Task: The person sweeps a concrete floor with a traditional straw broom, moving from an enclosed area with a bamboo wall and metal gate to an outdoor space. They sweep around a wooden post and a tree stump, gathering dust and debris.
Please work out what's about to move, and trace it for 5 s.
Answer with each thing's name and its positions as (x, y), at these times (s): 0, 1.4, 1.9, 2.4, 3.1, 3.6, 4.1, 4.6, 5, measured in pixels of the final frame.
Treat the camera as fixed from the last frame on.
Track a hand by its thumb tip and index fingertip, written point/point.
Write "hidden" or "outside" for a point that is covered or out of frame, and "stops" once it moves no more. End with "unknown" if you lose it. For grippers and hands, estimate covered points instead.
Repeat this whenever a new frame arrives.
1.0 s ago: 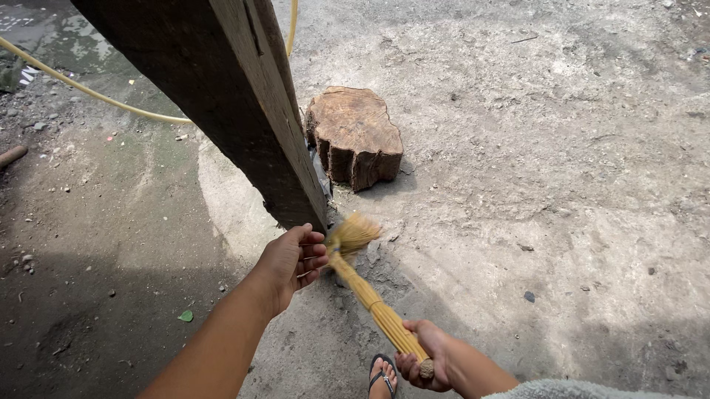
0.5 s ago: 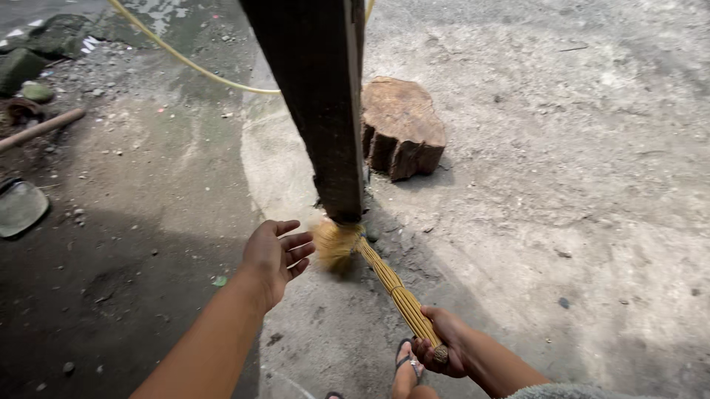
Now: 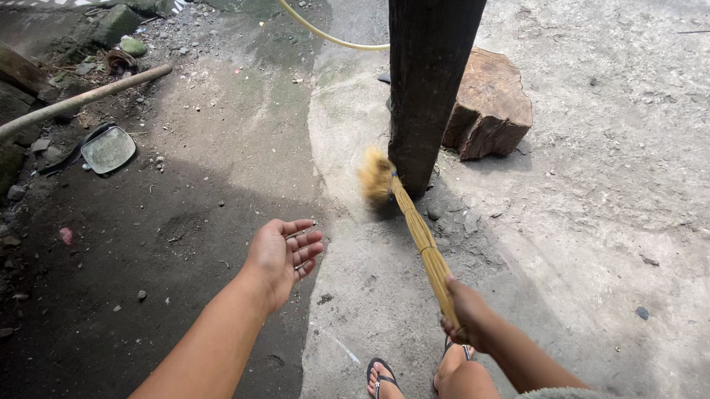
yellow straw broom: (413, 225) (467, 270) (522, 277) (477, 268) (445, 253) (380, 238) (407, 224) (379, 233) (396, 235)
left hand: (289, 231)/(314, 225) (406, 201)/(424, 205) (407, 195)/(424, 198) (416, 182)/(431, 182) (367, 196)/(382, 191) (340, 211)/(354, 207) (337, 208)/(355, 207) (338, 199)/(356, 197) (345, 195)/(362, 192)
right hand: (449, 281)/(442, 305) (514, 302)/(499, 333) (535, 321)/(516, 344) (506, 317)/(499, 352) (454, 281)/(439, 300) (424, 298)/(419, 327) (462, 267)/(441, 289) (433, 266)/(416, 293) (430, 259)/(412, 277)

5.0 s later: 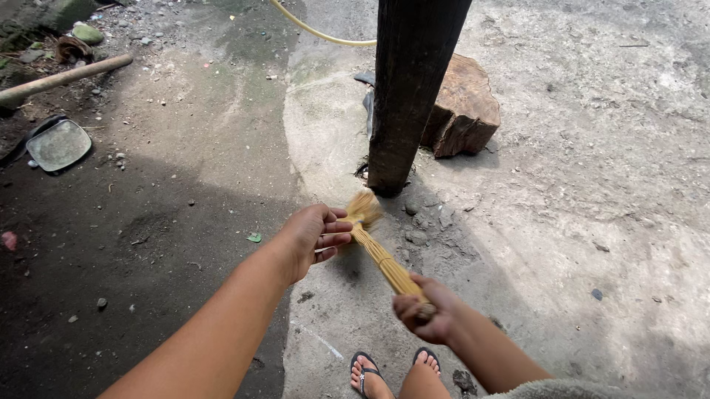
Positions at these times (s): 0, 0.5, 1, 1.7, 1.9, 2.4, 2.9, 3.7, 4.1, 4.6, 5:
yellow straw broom: (377, 253) (528, 280) (448, 271) (436, 261) (474, 239) (583, 297) (551, 270) (490, 267) (615, 262) (444, 264) (434, 243)
left hand: (331, 217)/(346, 212) (352, 198)/(365, 190) (394, 178)/(406, 172) (405, 166)/(416, 161) (413, 161)/(426, 157) (460, 187)/(472, 183) (516, 201)/(525, 195) (507, 198)/(513, 193) (497, 202)/(508, 196) (455, 229)/(466, 219) (338, 226)/(351, 204)
right hand: (411, 273)/(397, 292) (569, 336)/(554, 345) (519, 332)/(508, 354) (485, 296)/(487, 323) (546, 301)/(532, 327) (602, 321)/(577, 328) (610, 333)/(592, 348) (524, 300)/(518, 311) (651, 314)/(633, 319) (467, 284)/(455, 308) (448, 273)/(432, 292)

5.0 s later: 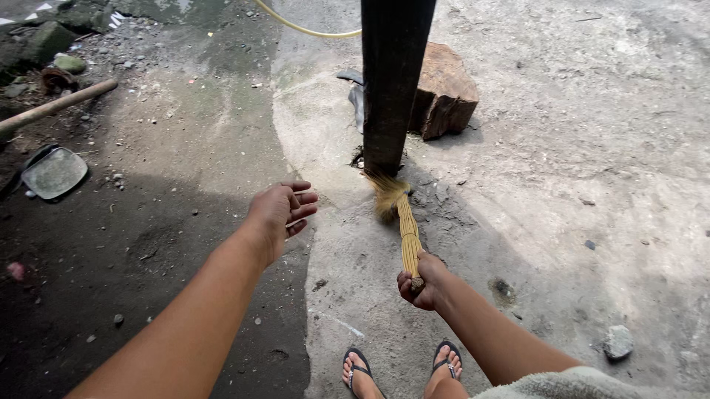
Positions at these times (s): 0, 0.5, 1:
yellow straw broom: (406, 224) (442, 218) (423, 266)
left hand: (297, 210)/(310, 188) (296, 226)/(313, 204) (320, 239)/(343, 212)
right hand: (422, 252)/(407, 271) (481, 266)/(458, 284) (484, 301)/(471, 318)

